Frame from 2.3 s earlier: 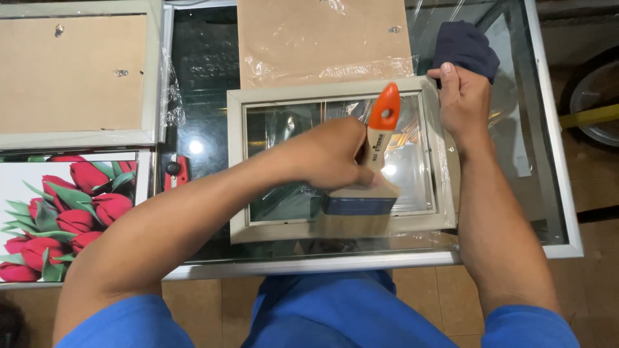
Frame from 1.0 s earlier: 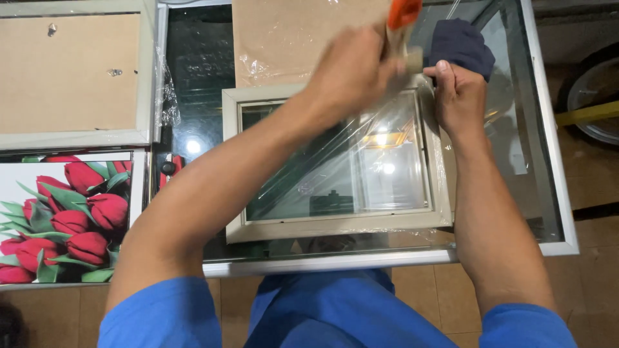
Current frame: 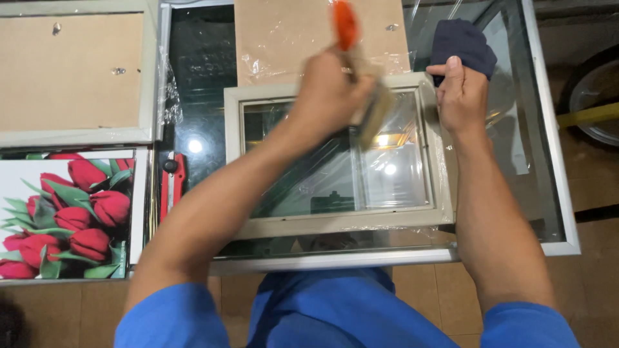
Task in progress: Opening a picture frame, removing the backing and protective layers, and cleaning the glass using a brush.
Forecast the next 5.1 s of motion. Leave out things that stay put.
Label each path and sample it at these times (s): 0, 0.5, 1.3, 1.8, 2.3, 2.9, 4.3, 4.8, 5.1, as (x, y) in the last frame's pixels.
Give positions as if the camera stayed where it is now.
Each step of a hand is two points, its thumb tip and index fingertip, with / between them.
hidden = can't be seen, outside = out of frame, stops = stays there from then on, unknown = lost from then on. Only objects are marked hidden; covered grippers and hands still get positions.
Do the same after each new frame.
wide paintbrush with orange-tipped handle: (364, 75) (189, 100) (160, 142) (380, 173) (197, 206) (294, 168) (357, 21) (410, 61) (439, 80)
left hand: (365, 80)/(356, 74) (205, 106)/(202, 89) (174, 144)/(168, 135) (390, 178)/(392, 164) (202, 225)/(211, 205) (294, 177)/(300, 162) (356, 22)/(343, 31) (415, 55)/(416, 39) (441, 85)/(458, 52)
right hand: (455, 60)/(430, 75) (450, 59)/(427, 74) (448, 63)/(426, 77) (447, 62)/(426, 75) (444, 62)/(425, 75) (447, 64)/(428, 76) (445, 64)/(425, 77) (456, 62)/(431, 79) (423, 98)/(446, 41)

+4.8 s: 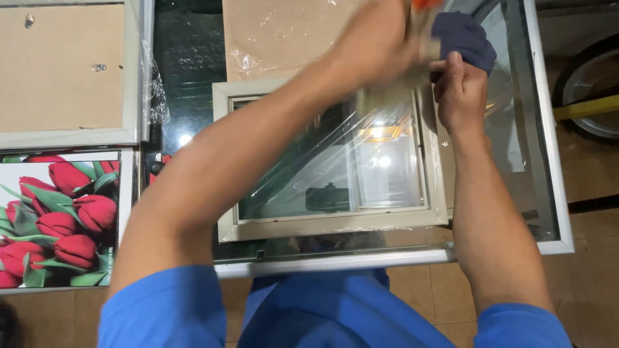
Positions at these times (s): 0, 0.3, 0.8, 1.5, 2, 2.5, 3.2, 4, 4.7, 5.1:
wide paintbrush with orange-tipped handle: (411, 53) (441, 74) (441, 62) (219, 169) (271, 116) (466, 95) (475, 147) (371, 164) (195, 267) (256, 137)
left hand: (416, 47)/(417, 30) (443, 79)/(462, 45) (197, 88)/(200, 86) (200, 86)/(202, 83) (214, 81)/(210, 96) (216, 81)/(212, 97) (217, 83)/(212, 99) (203, 81)/(201, 82) (214, 75)/(209, 93) (230, 84)/(214, 95)
right hand: (457, 54)/(430, 72) (424, 92)/(450, 33) (428, 84)/(426, 54) (231, 180)/(192, 161) (266, 136)/(254, 94) (466, 107)/(466, 68) (465, 145)/(475, 128) (368, 174)/(361, 143) (180, 285)/(186, 273) (264, 148)/(246, 134)

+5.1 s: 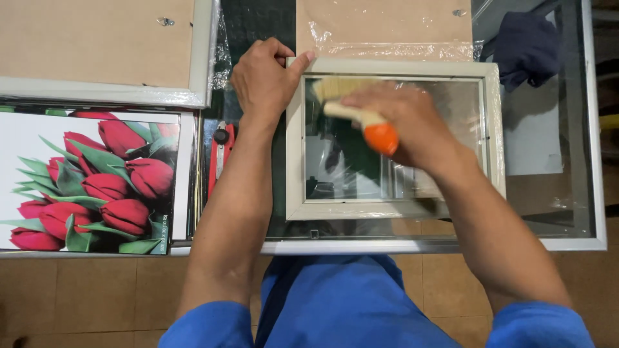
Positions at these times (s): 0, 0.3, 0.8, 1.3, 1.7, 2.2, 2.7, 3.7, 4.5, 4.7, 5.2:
wide paintbrush with orange-tipped handle: (353, 111) (408, 234) (396, 183) (425, 100) (490, 135) (478, 193) (494, 104) (427, 184) (505, 201) stops
left hand: (308, 56)/(287, 64) (310, 55)/(288, 66) (310, 56)/(288, 66) (313, 55)/(289, 66) (311, 55)/(287, 66) (310, 56)/(287, 65) (310, 54)/(288, 64) (312, 71)/(296, 65) stops
right hand: (358, 123)/(345, 106) (455, 256)/(379, 234) (396, 198)/(366, 178) (428, 120)/(418, 101) (496, 149)/(467, 127) (490, 214)/(462, 197) (506, 127)/(498, 98) (408, 191)/(408, 165) (507, 200)/(506, 183) (508, 202)/(506, 186) (507, 205)/(503, 189)

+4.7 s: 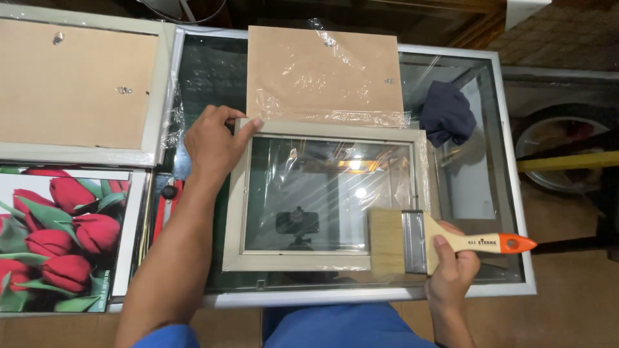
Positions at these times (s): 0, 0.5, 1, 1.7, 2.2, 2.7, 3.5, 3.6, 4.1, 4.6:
wide paintbrush with orange-tipped handle: (440, 243) (441, 245) (450, 236) (486, 232) (387, 207) (307, 173) (322, 155) (383, 148) (386, 169) (437, 157)
left hand: (257, 124)/(239, 121) (257, 125)/(240, 122) (257, 127)/(240, 127) (250, 125)/(238, 131) (243, 120)/(232, 128) (242, 118)/(231, 126) (244, 119)/(231, 126) (242, 117)/(230, 126) (244, 118)/(233, 126) (243, 122)/(234, 125)
right hand: (441, 242)/(440, 226) (440, 245)/(436, 229) (439, 232)/(447, 215) (476, 229)/(483, 206) (370, 208)/(371, 186) (291, 181)/(291, 153) (309, 161)/(308, 137) (367, 154)/(371, 131) (371, 163)/(372, 149) (426, 157)/(429, 136)

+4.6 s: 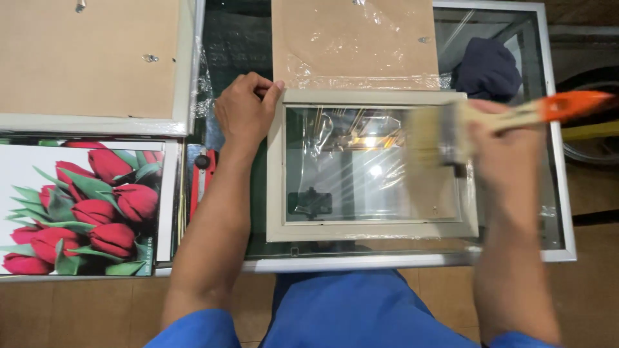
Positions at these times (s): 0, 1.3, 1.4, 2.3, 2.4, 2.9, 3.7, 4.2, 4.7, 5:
wide paintbrush with orange-tipped handle: (484, 124) (478, 139) (482, 138) (485, 139) (488, 139) (411, 132) (464, 115) (483, 122) (293, 183) (326, 167)
right hand: (471, 124)/(476, 101) (469, 143)/(466, 123) (473, 143)/(471, 122) (471, 145)/(470, 124) (475, 145)/(474, 124) (392, 138)/(394, 112) (452, 123)/(461, 111) (475, 126)/(477, 102) (304, 194)/(272, 171) (306, 158)/(310, 164)

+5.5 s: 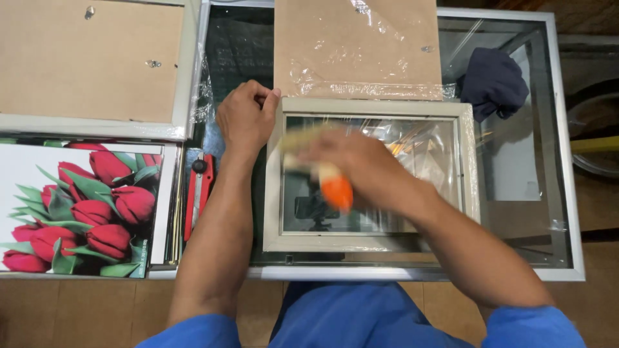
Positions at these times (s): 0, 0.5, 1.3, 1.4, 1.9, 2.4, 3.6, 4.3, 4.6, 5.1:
wide paintbrush with orange-tipped handle: (319, 164) (314, 141) (316, 241) (332, 155) (355, 146) (386, 158) (431, 130) (462, 129) (494, 224) (497, 247)
right hand: (303, 153)/(300, 158) (326, 161)/(300, 133) (335, 257)/(312, 244) (327, 166)/(310, 142) (354, 158)/(338, 136) (384, 162)/(359, 156) (420, 143)/(411, 120) (453, 140)/(445, 120) (487, 241)/(469, 216) (475, 257)/(467, 228)

